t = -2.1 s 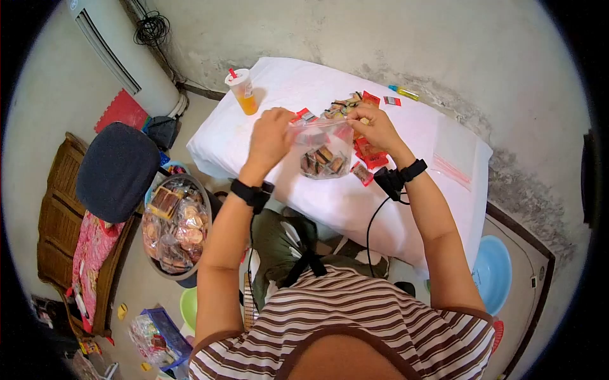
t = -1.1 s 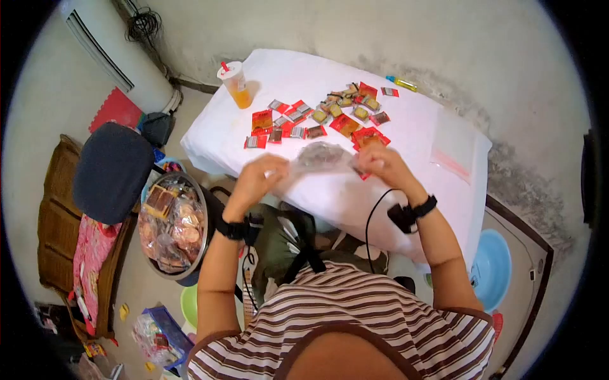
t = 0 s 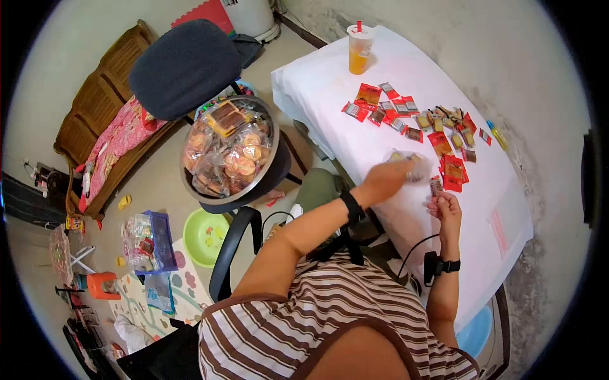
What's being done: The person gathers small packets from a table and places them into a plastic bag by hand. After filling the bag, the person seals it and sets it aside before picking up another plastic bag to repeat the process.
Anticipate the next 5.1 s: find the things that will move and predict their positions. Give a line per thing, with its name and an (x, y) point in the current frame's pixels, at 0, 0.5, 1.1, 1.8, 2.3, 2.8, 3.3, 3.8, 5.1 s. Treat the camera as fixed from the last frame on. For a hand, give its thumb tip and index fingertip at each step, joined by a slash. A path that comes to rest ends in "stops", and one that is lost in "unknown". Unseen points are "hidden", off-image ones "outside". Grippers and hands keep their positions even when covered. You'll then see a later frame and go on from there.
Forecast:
clear zip bag of brown snack packets: (407, 167) (236, 130) (238, 135) stops
clear zip bag for yellow cakes: hidden hidden hidden hidden (507, 219) (507, 216) (514, 190) (431, 158) (415, 147)
left hand: (405, 178)/(412, 162) (217, 125)/(222, 120) (228, 141)/(218, 135) (341, 156)/(342, 147) (373, 185)/(380, 176) (372, 186)/(378, 179) (401, 183)/(410, 171) (415, 182)/(413, 179) (414, 153)/(411, 151)
right hand: (441, 195)/(439, 191) (432, 202)/(427, 200) (441, 215)/(438, 211) (503, 237)/(507, 233) (510, 234)/(510, 232) (512, 230)/(511, 232) (511, 197)/(514, 195) (431, 183)/(438, 176) (418, 177)/(425, 163)

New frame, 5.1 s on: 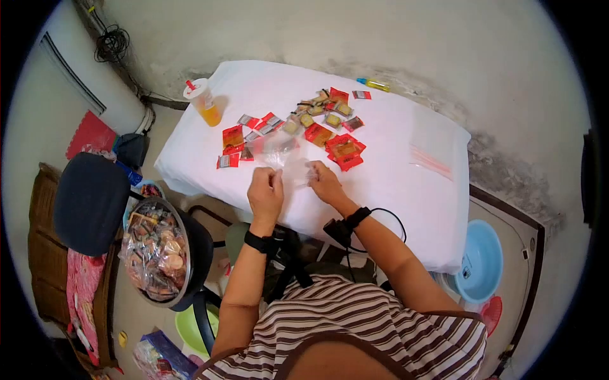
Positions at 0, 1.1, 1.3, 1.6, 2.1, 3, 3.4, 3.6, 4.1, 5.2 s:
clear zip bag for yellow cakes: (284, 160) (279, 160) (279, 160) (283, 161) (287, 165) (283, 163) (281, 164) (282, 164) (301, 173) (290, 164)
yellow cake in clear wrapper: (344, 110) (344, 103) (332, 162) (324, 182) (337, 181) (291, 171) (263, 161) (274, 166) stops
left hand: (279, 170)/(273, 172) (301, 187)/(298, 185) (306, 183)/(304, 180) (307, 182)/(305, 178) (311, 189)/(307, 189) (304, 192)/(303, 189) (301, 200)/(304, 193) (296, 195)/(296, 191) (308, 197)/(308, 194) (297, 189)/(296, 188)
right hand: (310, 179)/(308, 163) (344, 100)/(346, 99) (337, 159)/(329, 151) (327, 182)/(323, 175) (342, 177)/(337, 170) (297, 171)/(294, 163) (278, 165)/(274, 156) (290, 186)/(281, 170) (308, 187)/(304, 166) (343, 112)/(342, 102)

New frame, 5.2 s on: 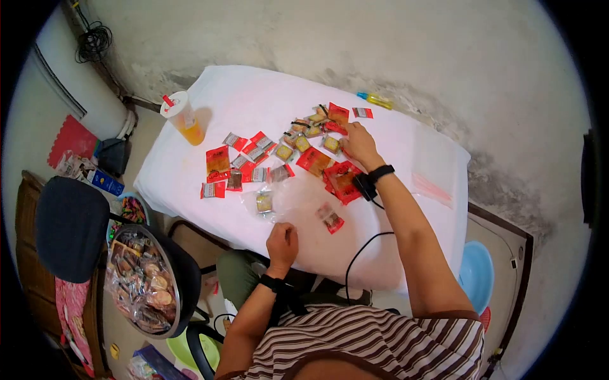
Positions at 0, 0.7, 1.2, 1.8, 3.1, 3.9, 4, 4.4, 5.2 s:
yellow cake in clear wrapper: (331, 143) (331, 144) (345, 175) (318, 228) (275, 187) stops
yellow cake in clear wrapper: (302, 143) (302, 143) (302, 143) (302, 143) (302, 143) (302, 143) (302, 143) (296, 146) (320, 212)
large red snack packet: (338, 116) (353, 125) stops
left hand: (292, 226)/(291, 226) (294, 230)/(293, 228) (305, 233)/(302, 232) (301, 240)/(299, 238) (280, 209)/(274, 189) (281, 201)/(277, 183) (304, 209)/(292, 188) (303, 207)/(299, 197) (302, 206)/(302, 200)
right hand: (344, 136)/(344, 125) (337, 144)/(343, 138) (342, 189)/(339, 172) (319, 238)/(316, 219) (327, 231)/(323, 220) (338, 171)/(338, 162) (324, 158)/(326, 150) (296, 146)/(305, 140) (332, 204)/(330, 201)

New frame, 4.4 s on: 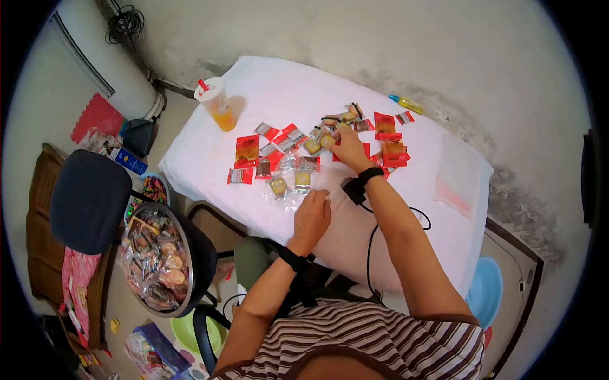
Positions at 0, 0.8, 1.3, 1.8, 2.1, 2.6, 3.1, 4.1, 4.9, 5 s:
yellow cake in clear wrapper: (327, 141) (345, 207) (310, 200) (302, 200) stops
left hand: (329, 201)/(326, 191) (329, 200)/(329, 194) (334, 207)/(335, 199) (327, 212)/(329, 206) (335, 219)/(336, 214) (334, 221)/(336, 215) (333, 221)/(334, 217) (326, 209)/(326, 204) (305, 190)/(308, 188) (301, 185)/(305, 184)
right hand: (327, 141)/(336, 136) (358, 201)/(355, 198) (327, 201)/(326, 198) (338, 214)/(330, 208) (372, 169)/(370, 168) (356, 106)/(367, 107) (355, 102)/(359, 103) (319, 184)/(319, 163) (337, 194)/(330, 193) (345, 199)/(340, 201)

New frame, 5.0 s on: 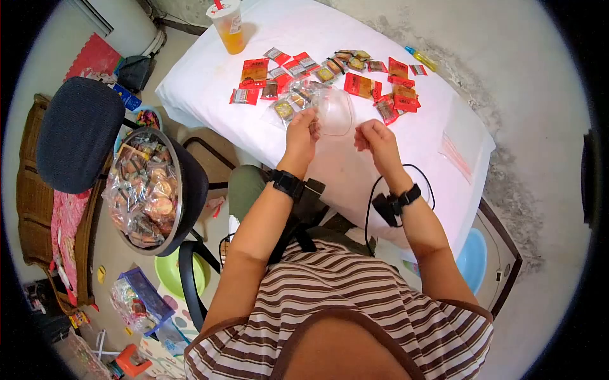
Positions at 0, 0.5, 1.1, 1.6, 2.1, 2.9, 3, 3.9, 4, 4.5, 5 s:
yellow cake in clear wrapper: hidden hidden (363, 55) (365, 54) (372, 47) (335, 115) (333, 110) (320, 103) (320, 103) (320, 103) hidden
yellow cake in clear wrapper: (356, 64) (356, 64) (356, 64) (356, 64) (356, 64) (356, 64) (356, 64) (356, 64) (356, 64) (369, 85) (323, 116)
left hand: (311, 107)/(315, 108) (325, 111)/(326, 106) (320, 108)/(323, 109) (323, 129)/(324, 127) (321, 128)/(321, 126) (348, 137)/(348, 133) (347, 139)/(347, 134) (330, 130)/(331, 126) (329, 129)/(329, 125) (327, 125)/(326, 122) (340, 129)/(340, 124)
right hand: (357, 127)/(351, 129) (308, 183)/(313, 174) (323, 166)/(320, 159) (373, 63)/(373, 50) (377, 49)/(378, 42) (343, 122)/(345, 118) (342, 114)/(337, 109) (363, 67)/(366, 58) (357, 67)/(360, 56) (382, 73)/(365, 76) (333, 114)/(328, 115)

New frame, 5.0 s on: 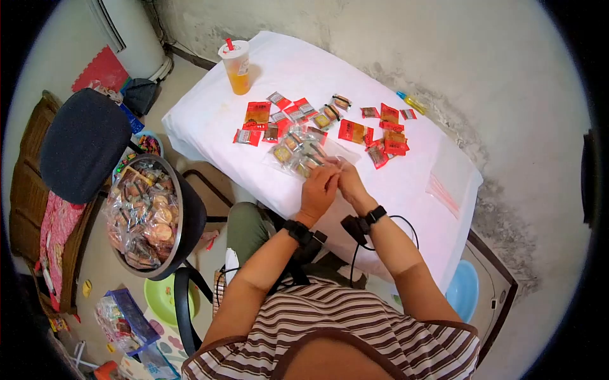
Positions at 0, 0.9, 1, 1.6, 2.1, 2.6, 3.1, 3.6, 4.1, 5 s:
yellow cake in clear wrapper: (322, 121) (322, 121) (322, 121) (322, 121) (322, 121) (321, 118) (330, 111) (341, 174) (301, 147) (308, 147)
left hand: (334, 173)/(334, 168) (385, 223)/(398, 214) (385, 226)/(396, 217) (388, 231)/(402, 220) (330, 181)/(324, 172) (323, 177)/(317, 181) (320, 177)/(317, 173) (325, 176)/(325, 172) (320, 176)/(322, 171) (321, 180)/(319, 177)
right hand: (328, 159)/(323, 159) (352, 151)/(345, 155) (344, 157)/(343, 157) (358, 146)/(347, 146) (349, 125)/(350, 121) (322, 123)/(323, 112) (326, 113)/(336, 106) (339, 182)/(338, 168) (321, 150)/(320, 142) (344, 117)/(349, 115)

